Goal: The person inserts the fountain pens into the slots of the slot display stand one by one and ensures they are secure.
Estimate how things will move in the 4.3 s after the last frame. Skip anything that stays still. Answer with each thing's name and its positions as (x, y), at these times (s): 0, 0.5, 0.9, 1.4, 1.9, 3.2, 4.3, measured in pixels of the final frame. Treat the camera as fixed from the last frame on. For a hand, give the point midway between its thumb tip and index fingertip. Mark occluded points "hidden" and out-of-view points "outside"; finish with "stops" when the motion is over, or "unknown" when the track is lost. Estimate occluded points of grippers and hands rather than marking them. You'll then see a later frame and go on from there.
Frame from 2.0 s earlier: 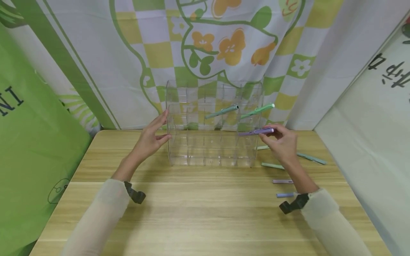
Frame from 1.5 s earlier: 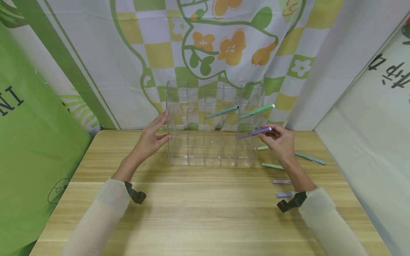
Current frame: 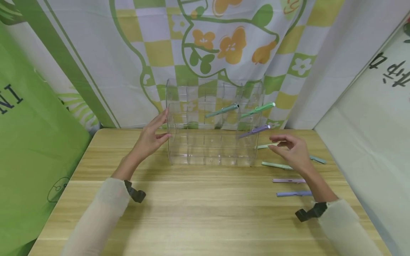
right hand: (272, 142) (278, 160) (285, 174) (294, 184) (301, 193) (304, 195) (306, 190)

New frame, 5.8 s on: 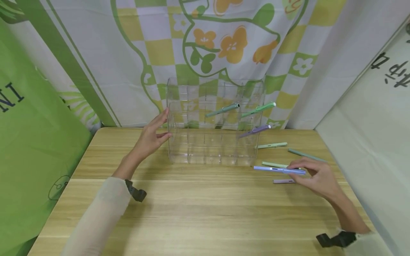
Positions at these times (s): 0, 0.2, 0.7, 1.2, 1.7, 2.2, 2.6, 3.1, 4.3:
blue fountain pen: (279, 170) (277, 167) (270, 156) (264, 146) (259, 139) (250, 135) (243, 133) (240, 133) (238, 131)
right hand: (292, 174) (290, 170) (283, 160) (276, 150) (269, 142) (261, 137) (253, 135) (249, 133) (248, 128)

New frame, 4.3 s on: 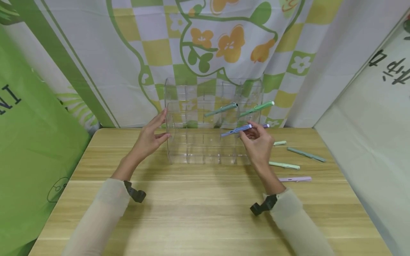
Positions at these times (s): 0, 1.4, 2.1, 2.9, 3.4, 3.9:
right hand: (246, 127) (256, 149) (272, 166) (289, 177) (296, 180) (298, 182)

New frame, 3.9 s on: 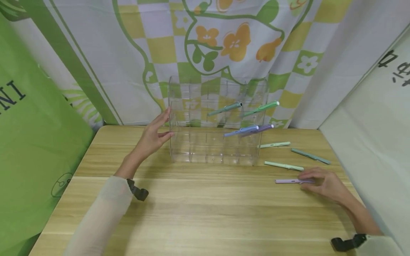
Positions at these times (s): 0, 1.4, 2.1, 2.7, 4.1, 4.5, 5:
pale lilac-pink fountain pen: (295, 181) (296, 181) (293, 176) (286, 169) (257, 147) (250, 140) (239, 134)
right hand: (301, 183) (302, 182) (300, 179) (293, 172) (265, 149) (258, 141) (247, 136)

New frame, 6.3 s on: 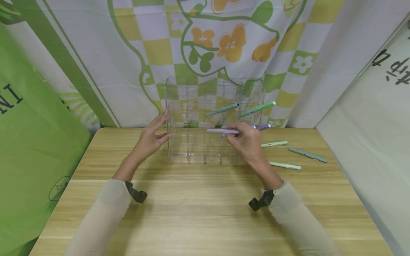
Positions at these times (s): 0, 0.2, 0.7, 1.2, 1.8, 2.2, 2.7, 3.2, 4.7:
right hand: (230, 130) (228, 129) (227, 127) (229, 126) (232, 126) (239, 128) (255, 134) (268, 143) (286, 167)

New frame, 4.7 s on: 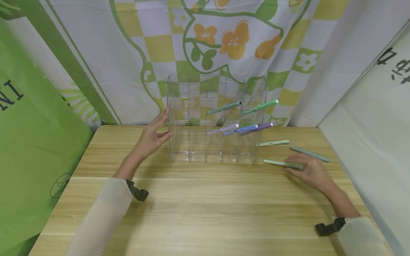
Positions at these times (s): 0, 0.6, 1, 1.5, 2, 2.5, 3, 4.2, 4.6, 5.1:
pale mint green fountain pen: (283, 164) (284, 164) (283, 163) (284, 162) (286, 164) (287, 164) (286, 161) (279, 157) (274, 152) (266, 150)
right hand: (287, 166) (293, 168) (292, 167) (292, 166) (294, 166) (296, 165) (296, 163) (291, 158) (285, 155) (276, 151)

